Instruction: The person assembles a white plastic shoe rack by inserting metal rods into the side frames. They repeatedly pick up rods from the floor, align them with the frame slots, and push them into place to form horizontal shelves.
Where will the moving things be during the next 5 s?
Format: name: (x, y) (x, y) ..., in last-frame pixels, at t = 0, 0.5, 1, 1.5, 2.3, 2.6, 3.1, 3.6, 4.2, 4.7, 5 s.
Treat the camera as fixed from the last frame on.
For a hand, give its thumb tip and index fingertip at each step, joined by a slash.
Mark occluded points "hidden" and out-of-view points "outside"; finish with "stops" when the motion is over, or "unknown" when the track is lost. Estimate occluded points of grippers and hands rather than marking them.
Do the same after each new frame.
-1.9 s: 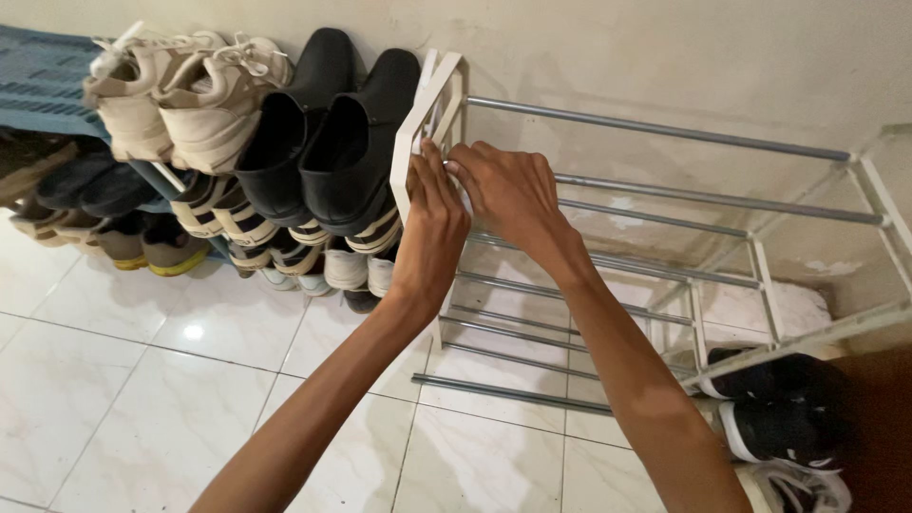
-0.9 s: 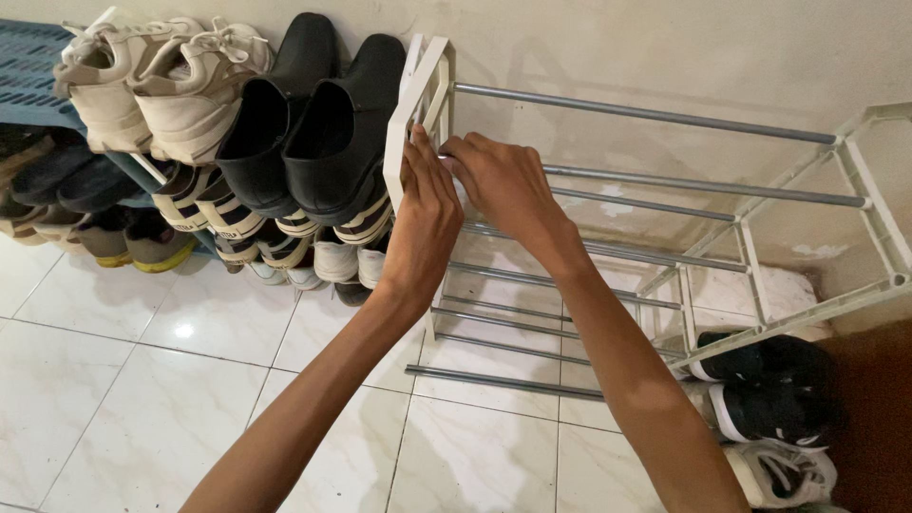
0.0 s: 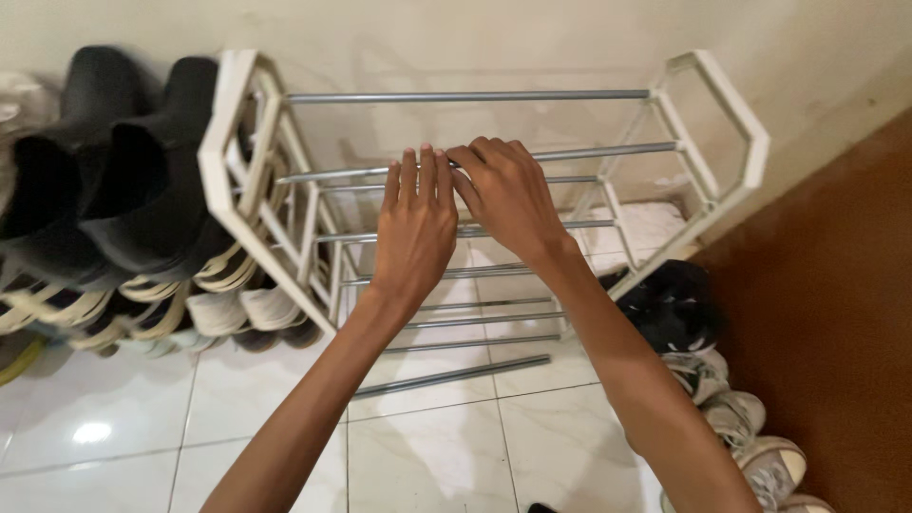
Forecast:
left hand: (433, 203)/(434, 152) (574, 182)/(592, 148) (650, 159)/(658, 150) (646, 157)/(651, 153) (647, 161)/(652, 156) (647, 160)/(651, 150) (648, 158)/(653, 149) (654, 155)/(657, 152) (652, 160)/(661, 148) stops
right hand: (454, 174)/(451, 157) (610, 165)/(619, 137) (646, 204)/(665, 154) (655, 205)/(665, 157) (653, 197)/(668, 162) (649, 198)/(667, 160) (654, 196)/(666, 161) (656, 200)/(673, 162) (654, 200)/(672, 167) (654, 204)/(672, 176) (655, 202)/(674, 175)

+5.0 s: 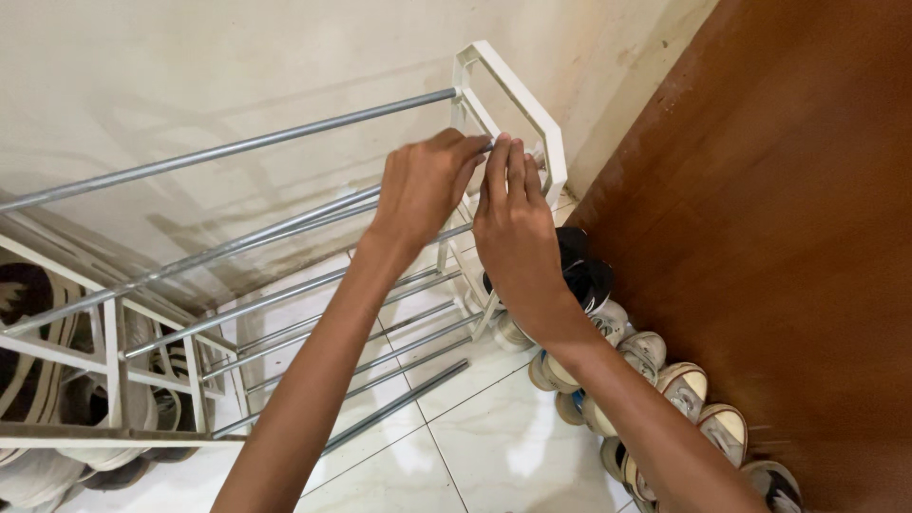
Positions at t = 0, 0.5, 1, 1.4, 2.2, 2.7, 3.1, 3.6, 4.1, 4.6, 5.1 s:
gray metal rod: (268, 231) (268, 228) (278, 234) (284, 238) (283, 240) (266, 234) (295, 278) (271, 278) (296, 304) (266, 312) (244, 289)
left hand: (477, 157)/(486, 145) (470, 159)/(484, 143) (475, 164)/(484, 146) (474, 159)/(485, 145) (467, 160)/(480, 148) (466, 160)/(476, 147) (454, 185)/(452, 166) (422, 253)/(407, 225) (270, 316)/(280, 297) (238, 323)/(251, 298) (212, 298)/(224, 276)
right hand: (497, 207)/(506, 170) (495, 210)/(506, 177) (495, 212)/(504, 168) (496, 206)/(503, 165) (492, 201)/(499, 155) (492, 205)/(496, 162) (495, 205)/(496, 158) (457, 238)/(450, 222) (464, 253)/(456, 242) (394, 260)/(392, 256) (364, 231)/(359, 229)

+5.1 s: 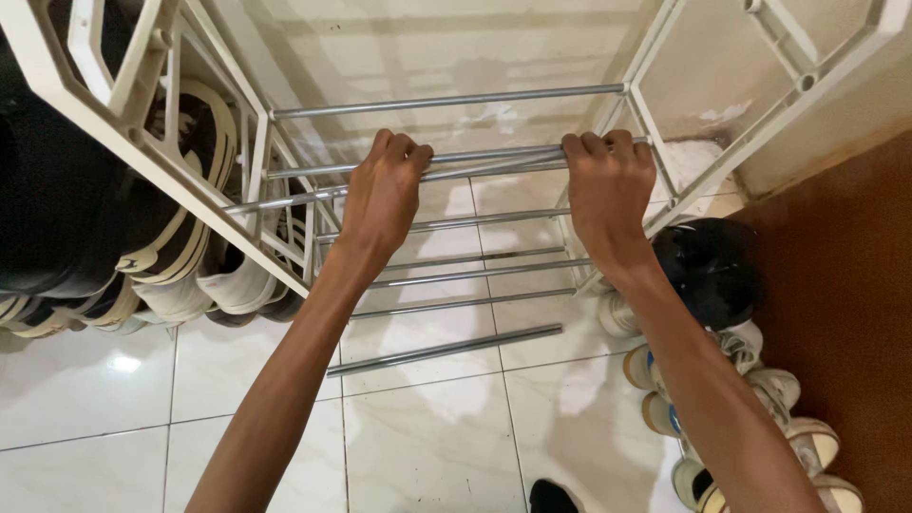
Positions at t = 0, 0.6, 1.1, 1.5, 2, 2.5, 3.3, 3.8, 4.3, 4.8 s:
gray metal rod: (439, 175) (432, 161) (437, 154) (440, 157) (456, 210) (492, 282) (450, 350) stops
left hand: (407, 174)/(425, 155) (406, 148)/(423, 133) (408, 143)/(427, 126) (424, 144)/(436, 121) (462, 207)/(477, 194) (490, 301)/(491, 290) (424, 365)/(424, 363) (438, 376)/(439, 351) (437, 366)/(437, 352) (442, 364)/(437, 357)
right hand: (581, 156)/(576, 152) (564, 134)/(562, 119) (566, 125)/(563, 109) (569, 129)/(564, 109) (561, 224)/(545, 204) (581, 302)/(564, 285) (499, 355)/(494, 350) (500, 352)/(500, 345) (505, 359)/(498, 345) (493, 367)/(494, 345)

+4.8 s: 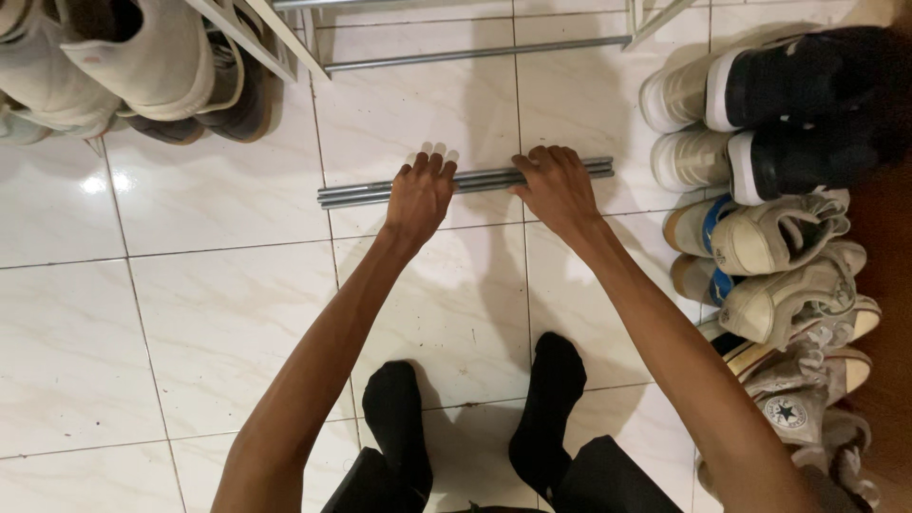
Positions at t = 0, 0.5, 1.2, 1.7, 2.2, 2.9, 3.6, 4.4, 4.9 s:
left hand: (450, 183)/(445, 174) (436, 152)/(434, 150) outside outside outside outside outside outside outside
right hand: (514, 190)/(519, 162) (490, 165)/(497, 145) outside outside outside outside outside outside outside

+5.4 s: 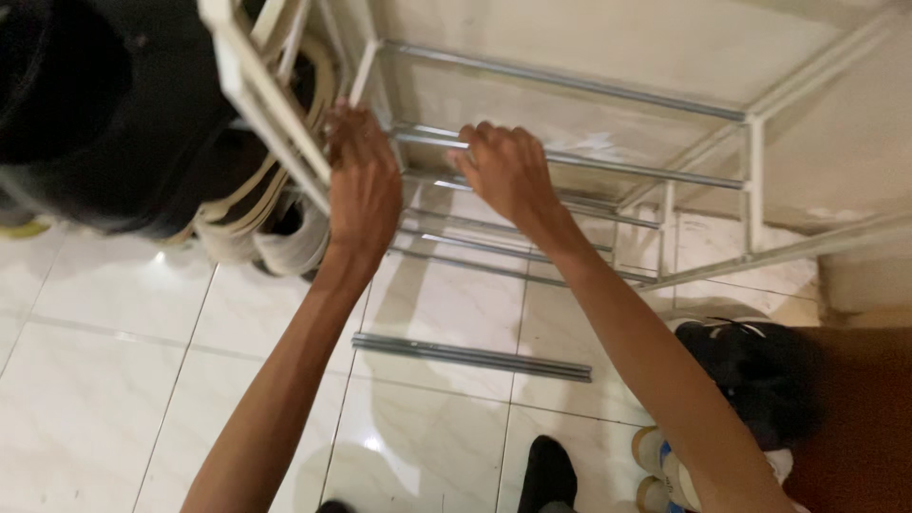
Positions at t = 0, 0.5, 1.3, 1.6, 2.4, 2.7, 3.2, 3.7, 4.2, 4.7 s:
gray metal rod: (570, 160) (554, 156) (567, 152) (575, 148) (564, 151) (562, 148) (569, 157) (562, 154) (556, 144) (560, 158)
left hand: (371, 161)/(357, 109) (552, 180)/(562, 138) (714, 186)/(735, 174) (747, 181)/(745, 171) (745, 176)/(732, 173) (745, 179)/(740, 173) (745, 175)/(744, 176) (743, 175)/(735, 173) (740, 173)/(744, 166) (736, 171)/(737, 165)
right hand: (452, 154)/(467, 137) (586, 171)/(600, 139) (713, 250)/(745, 211) (722, 251)/(750, 213) (726, 235)/(755, 205) (725, 231)/(753, 200) (721, 232)/(750, 198) (728, 230)/(757, 191) (727, 232)/(752, 189) (721, 234)/(747, 196)

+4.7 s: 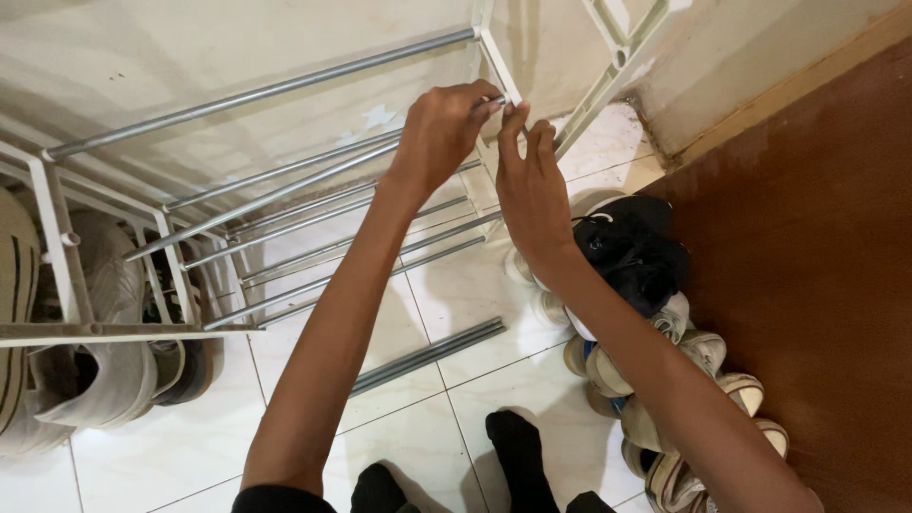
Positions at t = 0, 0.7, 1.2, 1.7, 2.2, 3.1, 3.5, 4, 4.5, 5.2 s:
gray metal rod: (325, 175) (312, 174) (312, 174) (302, 197) (314, 200) (332, 225) (316, 225) (309, 231) (371, 272) (369, 387)
left hand: (497, 105)/(496, 98) (485, 109)/(492, 101) (483, 113)/(490, 103) (457, 96)/(455, 102) (460, 174)/(450, 168) (351, 219)/(361, 207) (342, 218)/(356, 201) (359, 220)/(368, 188) (422, 273)/(413, 253) (390, 385)/(390, 380)
right hand: (522, 168)/(523, 122) (523, 166)/(521, 118) (522, 163)/(518, 112) (508, 159)/(520, 104) (503, 185)/(491, 158) (476, 206)/(476, 205) (443, 200)/(440, 195) (421, 224)/(405, 208) (470, 271)/(471, 252) (455, 367)/(452, 353)

